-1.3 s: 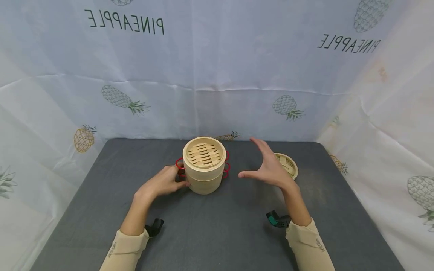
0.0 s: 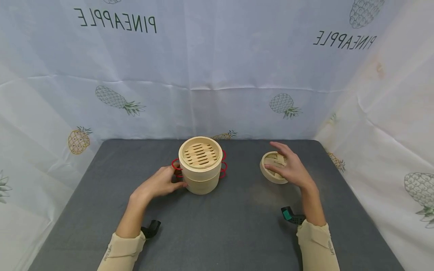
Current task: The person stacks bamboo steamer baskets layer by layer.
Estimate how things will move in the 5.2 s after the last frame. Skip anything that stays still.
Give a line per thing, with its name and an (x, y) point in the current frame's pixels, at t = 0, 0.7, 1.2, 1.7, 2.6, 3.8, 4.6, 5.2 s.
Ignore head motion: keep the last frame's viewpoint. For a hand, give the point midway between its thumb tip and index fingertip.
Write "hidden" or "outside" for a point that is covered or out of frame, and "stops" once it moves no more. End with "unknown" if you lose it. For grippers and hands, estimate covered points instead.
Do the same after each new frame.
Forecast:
round woven bamboo steamer lid: (277, 166) (277, 166) (277, 166) (278, 166) (276, 161) (262, 145) (246, 139) (231, 137)
right hand: (269, 155) (278, 160) (280, 162) (281, 163) (280, 157) (267, 140) (249, 134) (234, 133)

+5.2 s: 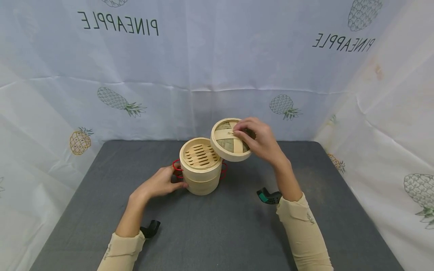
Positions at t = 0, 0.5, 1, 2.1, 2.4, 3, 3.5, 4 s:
round woven bamboo steamer lid: (232, 138) (222, 138) (215, 138) (203, 145) (201, 147) stops
right hand: (234, 133) (224, 134) (216, 134) (203, 140) (201, 143) stops

